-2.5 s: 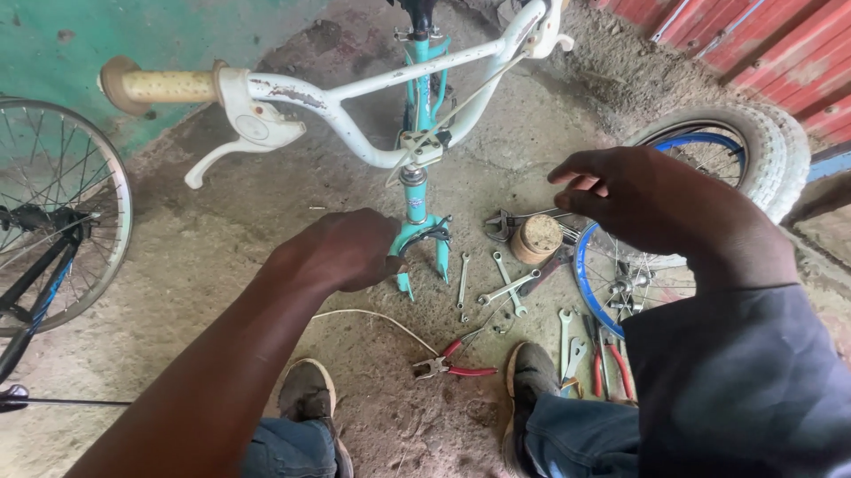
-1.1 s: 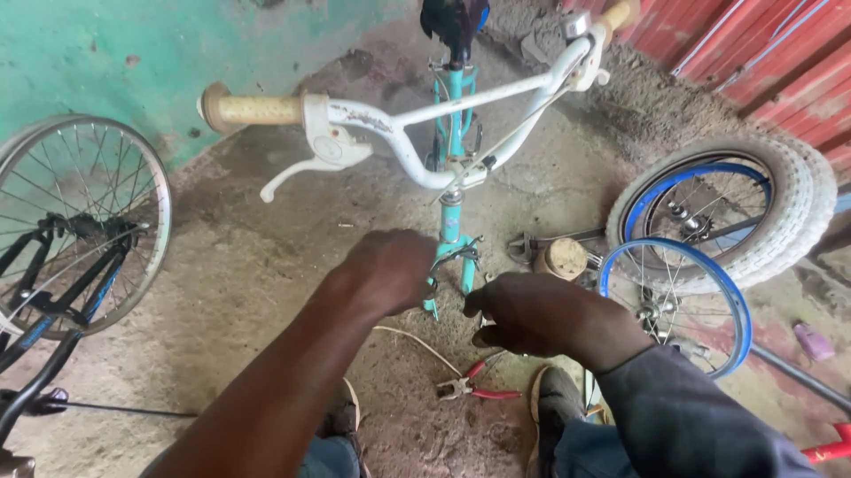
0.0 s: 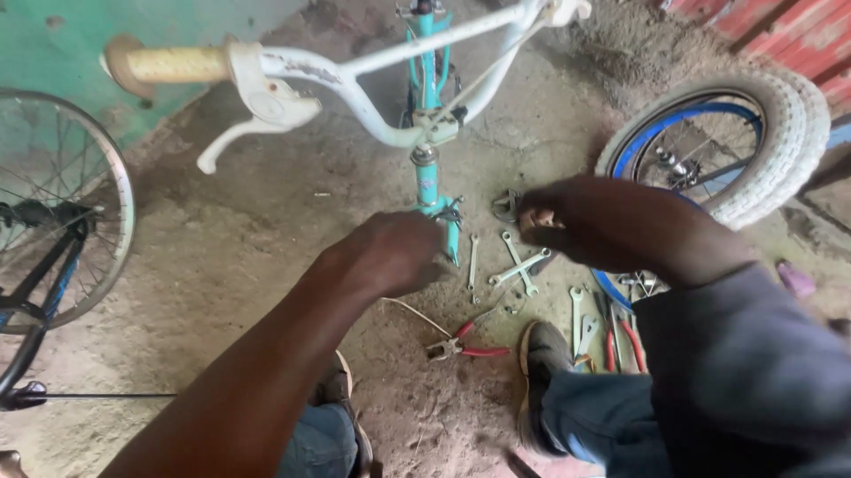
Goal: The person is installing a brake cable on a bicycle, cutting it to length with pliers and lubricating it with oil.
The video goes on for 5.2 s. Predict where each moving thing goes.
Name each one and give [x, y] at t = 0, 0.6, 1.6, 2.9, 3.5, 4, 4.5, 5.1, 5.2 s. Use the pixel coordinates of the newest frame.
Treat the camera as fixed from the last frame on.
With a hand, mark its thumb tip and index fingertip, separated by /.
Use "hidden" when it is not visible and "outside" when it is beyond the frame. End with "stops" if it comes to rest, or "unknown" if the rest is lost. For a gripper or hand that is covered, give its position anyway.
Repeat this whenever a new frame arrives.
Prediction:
yellow oil bottle with red cap: hidden hidden outside [514, 272] [507, 267] [533, 234] [519, 248] [545, 230] [554, 229]
white brake cable housing: [412, 311] [412, 311] [412, 311] [412, 311] [412, 311] [412, 311] [412, 311] [484, 274] [493, 234]
left hand: [442, 261]/[437, 251] [645, 311]/[640, 312] outside/[767, 460] [488, 267]/[498, 242] [484, 256]/[461, 241] [457, 271]/[444, 274] [423, 337]/[427, 327] [463, 281]/[472, 279] [477, 249]/[484, 250]
right hand: [532, 238]/[521, 219] [746, 368]/[727, 348] outside [510, 319]/[505, 261] [506, 308]/[501, 254] [524, 277]/[523, 220] [508, 286]/[506, 232] [540, 273]/[526, 222] [553, 278]/[533, 229]

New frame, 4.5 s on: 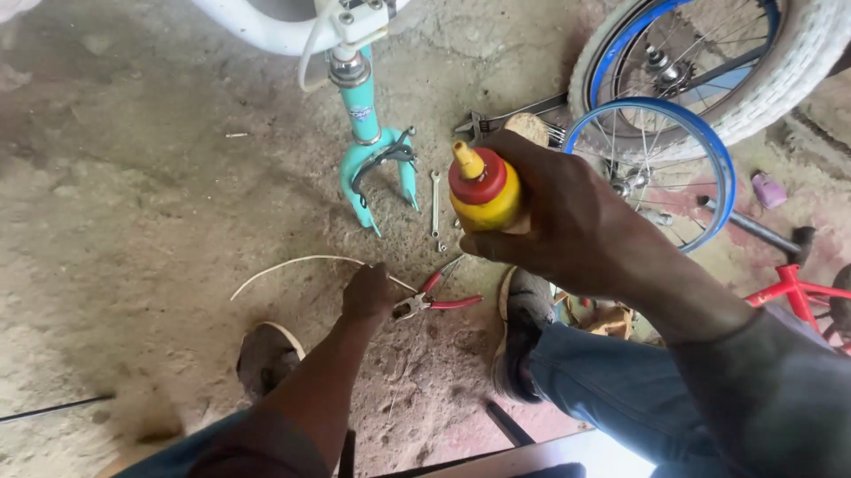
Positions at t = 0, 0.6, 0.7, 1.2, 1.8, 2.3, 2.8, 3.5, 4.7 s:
yellow oil bottle with red cap: [485, 194] [523, 167] [537, 165] [491, 231] [547, 143] [523, 177] [516, 158] [524, 163] [539, 142]
white brake cable housing: [316, 258] [444, 208] [453, 148] [261, 138] [368, 83] hidden hidden hidden outside
left hand: [378, 289]/[382, 277] [418, 225]/[428, 222] [432, 188]/[441, 188] [280, 166]/[310, 165] [384, 143]/[378, 106] [474, 104]/[484, 118] [486, 77]/[496, 45] [493, 106]/[497, 94] [481, 96]/[488, 67]
right hand: [471, 250]/[467, 171] [515, 234]/[495, 156] [534, 238]/[506, 167] [501, 274]/[471, 224] [519, 202]/[511, 125] [529, 213]/[511, 139] [488, 203]/[497, 143] [512, 215]/[506, 155] [490, 145]/[508, 116]

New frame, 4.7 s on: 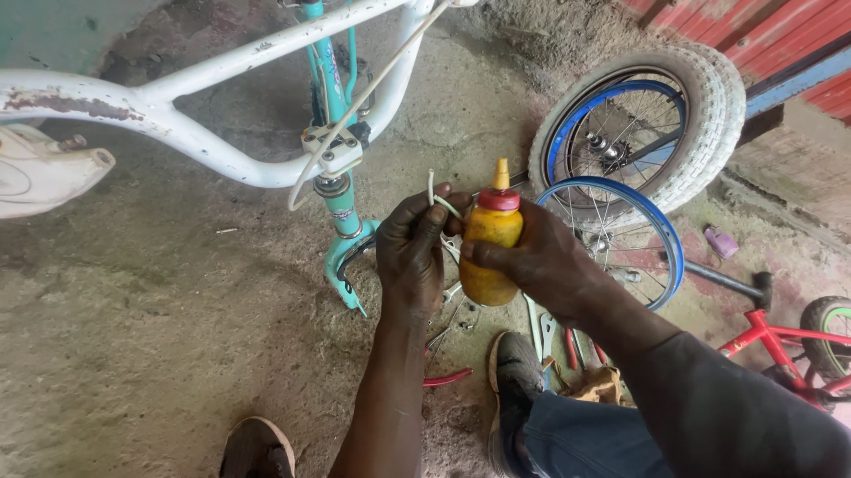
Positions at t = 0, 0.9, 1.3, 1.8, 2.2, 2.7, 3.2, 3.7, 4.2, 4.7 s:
yellow oil bottle with red cap: [492, 246] [504, 222] [509, 220] [529, 203] [541, 200] [531, 206] [532, 136] [638, 152] [585, 170] [552, 163]
white brake cable housing: [444, 203] [434, 217] [426, 260] [299, 323] [410, 323] [460, 326] [414, 271] [467, 311] [513, 310] [511, 327]
teal bicycle frame with white handlebars: [335, 173] [335, 173] [335, 173] [335, 173] [335, 173] [335, 173] [384, 182] [444, 149] stops
left hand: [441, 209]/[444, 186] [402, 198]/[413, 176] [382, 196]/[402, 171] [411, 210]/[420, 196] [335, 217]/[349, 218] [357, 220]/[371, 232] [354, 218]/[368, 230] [378, 220]/[388, 233] [377, 203]/[390, 222] [371, 177]/[383, 205]
right hand: [450, 254]/[465, 224] [484, 219]/[504, 206] [490, 222]/[509, 198] [515, 212]/[533, 180] [525, 206]/[547, 171] [516, 212]/[538, 179] [514, 148]/[527, 120] [653, 137]/[643, 125] [569, 153]/[595, 147] [535, 149]/[557, 141]

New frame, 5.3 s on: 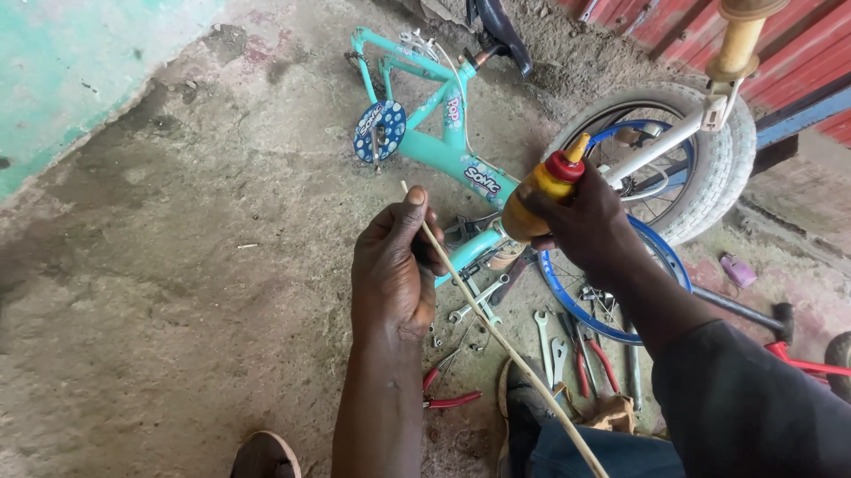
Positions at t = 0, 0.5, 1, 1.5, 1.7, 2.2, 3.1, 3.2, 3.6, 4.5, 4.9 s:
yellow oil bottle with red cap: [543, 194] [527, 196] [508, 188] [540, 155] [552, 152] [557, 149] [501, 191] [511, 182] [550, 159] [470, 247] [502, 217]
white brake cable housing: [495, 332] [497, 332] [470, 350] [444, 365] [444, 372] [458, 362] [443, 203] [451, 216] [446, 236] [359, 237] [388, 285]
left hand: [410, 195]/[418, 227] [413, 189]/[430, 196] [438, 209]/[470, 192] [445, 230]/[481, 238] [460, 251]/[487, 254] [443, 243]/[467, 233] [435, 213]/[414, 205] [454, 224]/[430, 211] [393, 230]/[423, 306] [401, 253]/[413, 249] [313, 264]/[315, 248]
right hand: [526, 190]/[546, 172] [516, 200]/[537, 171] [491, 225]/[514, 164] [517, 182]/[549, 115] [528, 174]/[550, 108] [539, 213]/[556, 111] [520, 177]/[476, 164] [539, 167]/[479, 157] [591, 142]/[500, 137] [488, 220]/[441, 228] [516, 210]/[470, 210]

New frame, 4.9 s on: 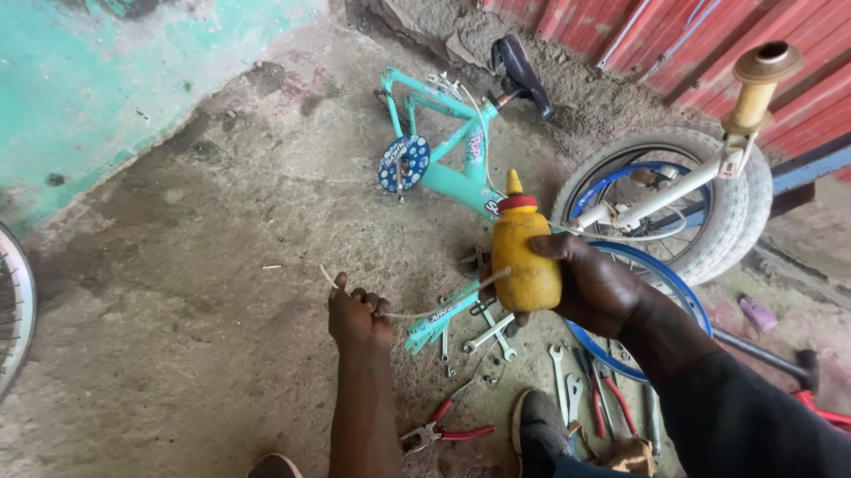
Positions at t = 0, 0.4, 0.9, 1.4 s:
yellow oil bottle with red cap: [525, 255] [518, 274] [541, 230] [539, 230]
white brake cable housing: [412, 315] [442, 317] [479, 352] [497, 350]
left hand: [340, 290]/[342, 275] [337, 285]/[339, 269] [363, 247]/[372, 223] [386, 216]/[394, 184]
right hand: [539, 249]/[494, 247] [534, 261]/[483, 268] [541, 233]/[535, 218] [542, 231]/[528, 219]

